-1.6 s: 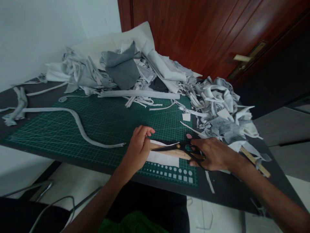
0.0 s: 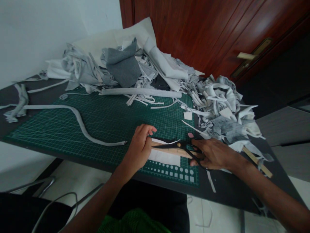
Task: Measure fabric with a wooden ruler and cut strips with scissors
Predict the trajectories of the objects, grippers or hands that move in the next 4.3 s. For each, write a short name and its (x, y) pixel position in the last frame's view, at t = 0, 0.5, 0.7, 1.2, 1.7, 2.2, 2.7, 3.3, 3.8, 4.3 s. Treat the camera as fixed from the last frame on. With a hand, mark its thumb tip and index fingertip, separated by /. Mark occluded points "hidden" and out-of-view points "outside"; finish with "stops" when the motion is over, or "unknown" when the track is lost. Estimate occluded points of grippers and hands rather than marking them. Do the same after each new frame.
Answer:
left hand: (147, 136)/(156, 133) (148, 137)/(156, 133) (148, 137)/(156, 133) (148, 136)/(156, 133) (148, 136)/(157, 133) (147, 137)/(157, 133) (147, 137)/(157, 133) (148, 137)/(156, 133) (159, 142)/(160, 137) (159, 143)/(160, 140)
right hand: (192, 160)/(192, 149) (192, 161)/(194, 151) (192, 161)/(194, 152) (193, 161)/(196, 153) (196, 159)/(198, 155) stops

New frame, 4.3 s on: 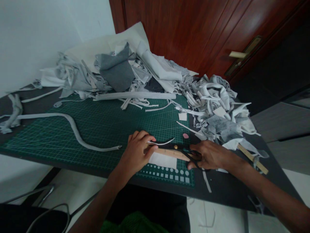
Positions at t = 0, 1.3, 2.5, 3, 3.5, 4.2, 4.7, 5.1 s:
black scissors: (179, 148) (180, 148) (182, 152) (183, 154) (185, 151) stops
wooden ruler: (169, 153) (167, 153) (167, 156) (167, 159) (168, 162) (170, 162) stops
white rectangular fabric piece: (162, 159) (161, 160) (162, 163) (163, 167) (164, 168) stops
left hand: (154, 146)/(156, 143) (154, 146)/(154, 139) (143, 153)/(151, 148) (140, 155)/(153, 149) (143, 159)/(153, 151) (159, 147)/(160, 152) stops
right hand: (188, 166)/(194, 157) (188, 167)/(195, 158) (192, 170)/(201, 163) (193, 175)/(203, 167) (196, 169)/(202, 164) (201, 164)/(201, 162) (199, 165)/(202, 163) (205, 164)/(203, 163)

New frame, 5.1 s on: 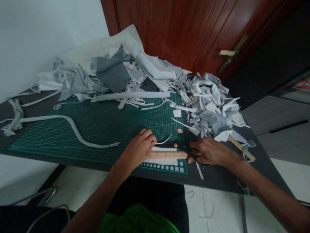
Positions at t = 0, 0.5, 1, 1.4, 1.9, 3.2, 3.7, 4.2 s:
black scissors: (179, 146) (179, 146) (178, 147) (175, 146) (172, 146) stops
left hand: (155, 141)/(155, 146) (152, 140)/(153, 144) (144, 140)/(146, 142) (142, 145)/(146, 141) (144, 148)/(148, 140) stops
right hand: (198, 155)/(196, 155) (193, 157)/(196, 157) (186, 162)/(192, 156) (184, 158)/(189, 153) (183, 156)/(187, 152) (189, 155)/(188, 153) stops

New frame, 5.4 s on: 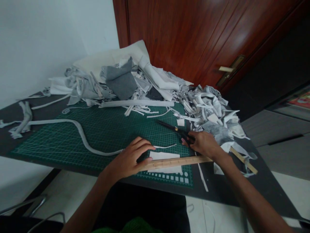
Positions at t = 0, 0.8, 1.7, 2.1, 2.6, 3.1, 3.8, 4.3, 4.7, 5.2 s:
black scissors: (179, 131) (160, 117) (181, 120) (174, 126) (163, 119) stops
wooden ruler: (172, 162) (170, 160) (176, 160) (176, 161) (174, 156) (173, 152) (169, 154) stops
left hand: (151, 158)/(156, 151) (151, 164)/(156, 160) (155, 154)/(158, 150) (157, 156)/(159, 151) (153, 153)/(153, 150) (152, 150)/(153, 151) (153, 157)/(156, 152) (152, 157)/(155, 155) (151, 157)/(154, 155) (155, 168)/(163, 159)
right hand: (184, 141)/(190, 141) (172, 125)/(166, 120) (190, 133)/(187, 128) (184, 136)/(181, 129) (174, 125)/(169, 121) (175, 124)/(169, 122) (182, 159)/(177, 151) (182, 160)/(178, 153) stops

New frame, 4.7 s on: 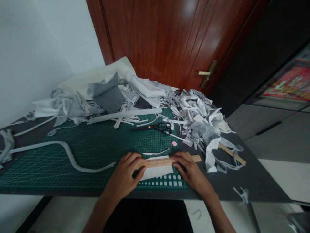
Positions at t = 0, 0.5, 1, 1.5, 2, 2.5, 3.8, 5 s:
pink tailor's chalk: (174, 144) (174, 144) (174, 144) (174, 144) (174, 144) (174, 144) (159, 145) (144, 154)
left hand: (144, 167)/(147, 165) (148, 178)/(155, 167) (144, 171)/(150, 168) (143, 170)/(150, 162) (140, 171)/(151, 162) (144, 172)/(150, 162) (143, 175)/(151, 163) (142, 175)/(152, 164)
right hand: (174, 164)/(169, 160) (175, 164)/(169, 160) (175, 165)/(169, 159) (175, 165)/(169, 160) (175, 166)/(169, 160) (174, 165)/(169, 161) (159, 145)/(159, 148) (144, 154)/(143, 157)

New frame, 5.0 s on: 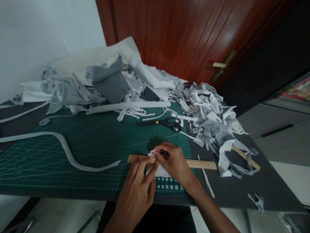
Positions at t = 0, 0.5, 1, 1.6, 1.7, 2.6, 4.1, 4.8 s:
white rectangular fabric piece: (163, 172) (163, 172) (163, 172) (163, 172) (163, 172) (163, 172) (164, 166) (163, 165)
pink tailor's chalk: (153, 152) (148, 154) (152, 154) (168, 156) (171, 156) (183, 139) stops
left hand: (150, 176)/(161, 164) (150, 176)/(160, 166) (149, 175)/(161, 164) (151, 174)/(159, 163) (151, 174)/(159, 163) (152, 174)/(160, 163) (157, 152)/(163, 150) (153, 151)/(154, 156)
right hand: (153, 152)/(152, 155) (148, 155)/(147, 156) (153, 155)/(151, 157) (168, 156)/(166, 157) (172, 156)/(169, 158) (183, 131)/(180, 130) (170, 153)/(167, 154) (172, 151)/(169, 152)

